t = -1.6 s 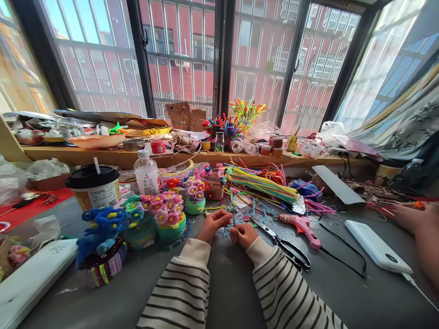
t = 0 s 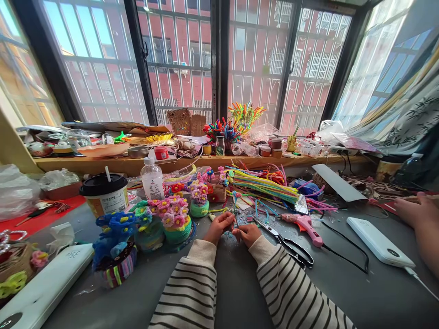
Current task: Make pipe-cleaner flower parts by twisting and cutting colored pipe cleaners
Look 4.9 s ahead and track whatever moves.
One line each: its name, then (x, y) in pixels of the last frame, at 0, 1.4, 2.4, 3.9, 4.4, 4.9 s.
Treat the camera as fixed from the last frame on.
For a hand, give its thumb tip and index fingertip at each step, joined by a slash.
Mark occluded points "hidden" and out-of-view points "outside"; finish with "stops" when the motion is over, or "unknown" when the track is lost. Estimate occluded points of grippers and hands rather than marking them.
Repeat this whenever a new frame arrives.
thin dark winding rod: (237, 222) (243, 216) (241, 217) (241, 217) (242, 217) (245, 214)
left hand: (234, 217)/(234, 223) (227, 212)/(232, 210) (232, 216)/(229, 213) (237, 221)/(232, 224) stops
right hand: (230, 229)/(238, 244) (236, 223)/(236, 228) (238, 223)/(234, 238) (237, 226)/(240, 242) (237, 226)/(242, 242) (241, 221)/(244, 239)

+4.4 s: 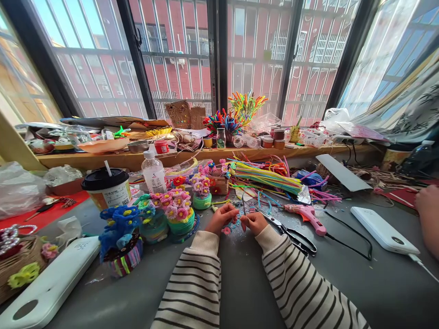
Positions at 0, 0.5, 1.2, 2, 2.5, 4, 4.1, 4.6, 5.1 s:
right hand: (240, 216)/(244, 232) (243, 212)/(247, 229) (237, 217)/(244, 233) (237, 219)/(241, 235) (237, 216)/(245, 233) (245, 211)/(245, 227) (245, 211)/(247, 227) (246, 210)/(245, 226) (248, 208)/(245, 224)

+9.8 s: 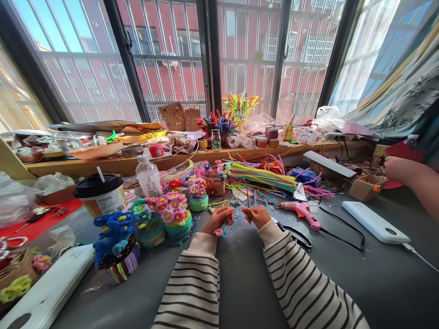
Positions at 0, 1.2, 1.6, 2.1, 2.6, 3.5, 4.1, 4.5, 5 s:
blue pipe cleaner with pink flower: (233, 214) (223, 202) (225, 203) (232, 208) (233, 210) (234, 212) stops
thin dark winding rod: (248, 202) (250, 206) (243, 207) (237, 214) stops
left hand: (232, 210)/(232, 218) (225, 203)/(220, 199) (224, 203)/(223, 200) (231, 206)/(224, 201) (233, 207)/(226, 203) stops
right hand: (242, 207)/(250, 224) (239, 214)/(245, 218) (236, 213)/(240, 225) (232, 223)/(239, 235) (233, 220)/(242, 232) stops

